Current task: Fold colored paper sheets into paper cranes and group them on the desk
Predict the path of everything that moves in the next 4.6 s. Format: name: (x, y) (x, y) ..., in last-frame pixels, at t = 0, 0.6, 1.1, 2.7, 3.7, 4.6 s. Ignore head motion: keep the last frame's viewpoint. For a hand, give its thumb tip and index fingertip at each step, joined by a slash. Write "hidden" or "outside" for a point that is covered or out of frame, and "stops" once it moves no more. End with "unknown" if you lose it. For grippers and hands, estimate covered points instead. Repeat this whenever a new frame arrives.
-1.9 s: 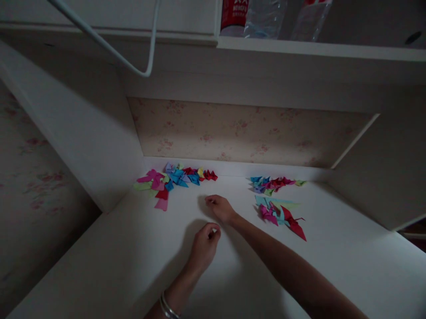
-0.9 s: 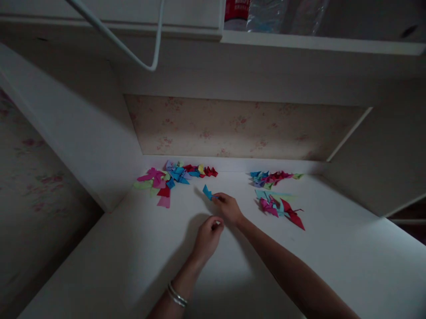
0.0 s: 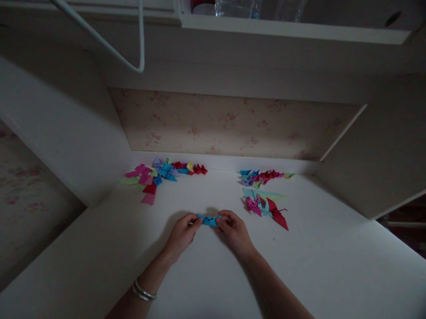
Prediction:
right hand: (217, 219)/(218, 215) (216, 219)/(213, 223) (217, 217)/(216, 223) stops

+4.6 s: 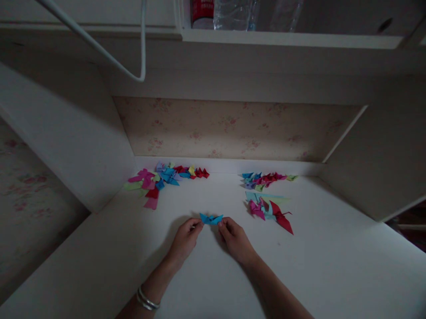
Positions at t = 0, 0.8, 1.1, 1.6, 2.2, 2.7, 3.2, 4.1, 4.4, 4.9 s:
blue origami boat: (212, 219) (211, 223) (228, 207) (286, 183) (268, 186) stops
left hand: (206, 222)/(206, 225) (207, 223)/(207, 226) (207, 223)/(205, 228) (207, 224)/(206, 228) (205, 222)/(205, 227) (206, 224)/(206, 229) (207, 228)/(207, 232) stops
right hand: (219, 223)/(220, 230) (222, 220)/(220, 223) (240, 211)/(237, 212) (295, 182)/(294, 187) (278, 188)/(274, 190) (283, 187)/(280, 186) (251, 198)/(247, 203) (207, 230)/(201, 228) stops

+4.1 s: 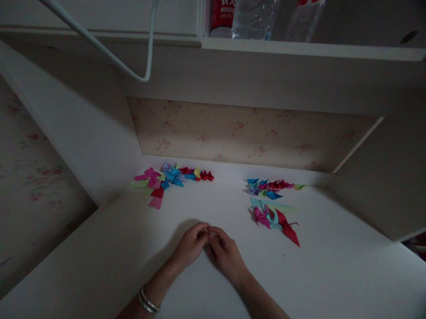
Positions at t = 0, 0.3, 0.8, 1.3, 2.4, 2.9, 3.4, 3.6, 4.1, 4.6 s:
left hand: (211, 233)/(214, 229) (210, 234)/(214, 229) (210, 235)/(214, 231) (210, 234)/(214, 232) (210, 235)/(214, 232) (207, 228)/(208, 222) (200, 180)/(202, 175) (200, 179)/(202, 177) (199, 176)/(199, 177) (196, 177)/(197, 177)
right hand: (211, 234)/(205, 232) (210, 235)/(204, 233) (211, 235)/(204, 233) (211, 235)/(204, 233) (211, 236)/(204, 234) (210, 238)/(205, 230) (212, 237)/(205, 241) stops

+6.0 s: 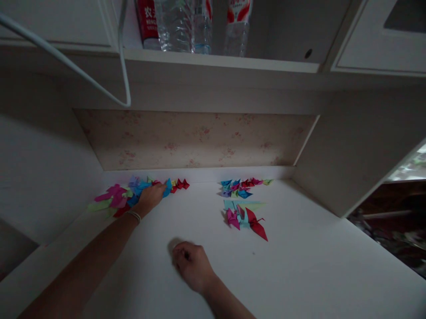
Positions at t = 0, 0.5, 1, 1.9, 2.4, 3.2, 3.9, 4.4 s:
blue paper crane: (167, 187) (168, 184) (170, 212) (174, 244) (179, 242) stops
left hand: (162, 190)/(166, 188) (167, 184)/(168, 184) (170, 217)/(170, 217) (178, 238)/(182, 243) (178, 237)/(184, 243) stops
right hand: (180, 256)/(172, 260) (178, 255)/(172, 258) (181, 242)/(179, 242) (180, 252)/(185, 227) (187, 236)/(186, 240) (189, 236)/(188, 241) stops

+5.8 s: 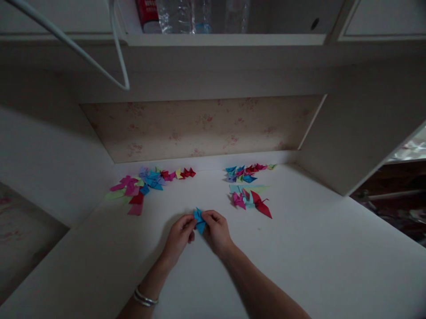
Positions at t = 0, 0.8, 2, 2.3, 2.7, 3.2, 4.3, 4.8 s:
blue paper crane: (200, 221) (197, 222) (277, 199) (271, 202) stops
left hand: (198, 220)/(198, 219) (196, 218)/(196, 219) (193, 220)/(197, 224) (194, 221)/(197, 224) (194, 221)/(196, 225) (194, 221)/(196, 226) (196, 224)/(195, 232) (196, 217)/(201, 220)
right hand: (203, 213)/(201, 218) (200, 215)/(198, 219) (279, 198)/(278, 198) (273, 199)/(271, 199) (271, 202)/(268, 201) (272, 203)/(270, 199) (152, 215)/(150, 217) (132, 214)/(134, 211)

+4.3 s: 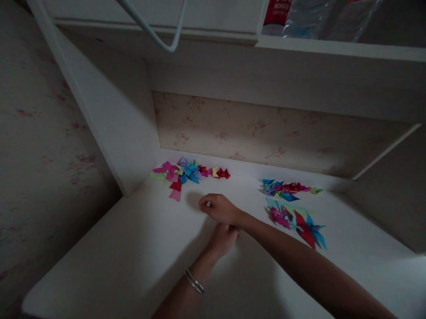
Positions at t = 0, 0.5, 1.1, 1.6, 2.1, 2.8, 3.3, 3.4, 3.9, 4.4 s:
folded pink paper: (175, 195) (175, 195) (192, 187) (246, 220) (249, 218) (254, 222) stops
left hand: (239, 229)/(237, 236) (238, 221)/(241, 226) (234, 217)/(232, 224) (234, 218)/(235, 213) (239, 221)/(238, 217) (244, 226)/(243, 225) (244, 225)/(244, 228) (244, 225)/(244, 228) (244, 225)/(244, 228) (244, 226)/(245, 231)
right hand: (202, 207)/(199, 208) (176, 199)/(176, 196) (204, 191)/(201, 193) (261, 231)/(257, 232) (268, 223)/(266, 221) (258, 226)/(249, 231) (259, 226)/(252, 232) (260, 226)/(253, 232) (259, 225)/(254, 233) (251, 236)/(245, 235)

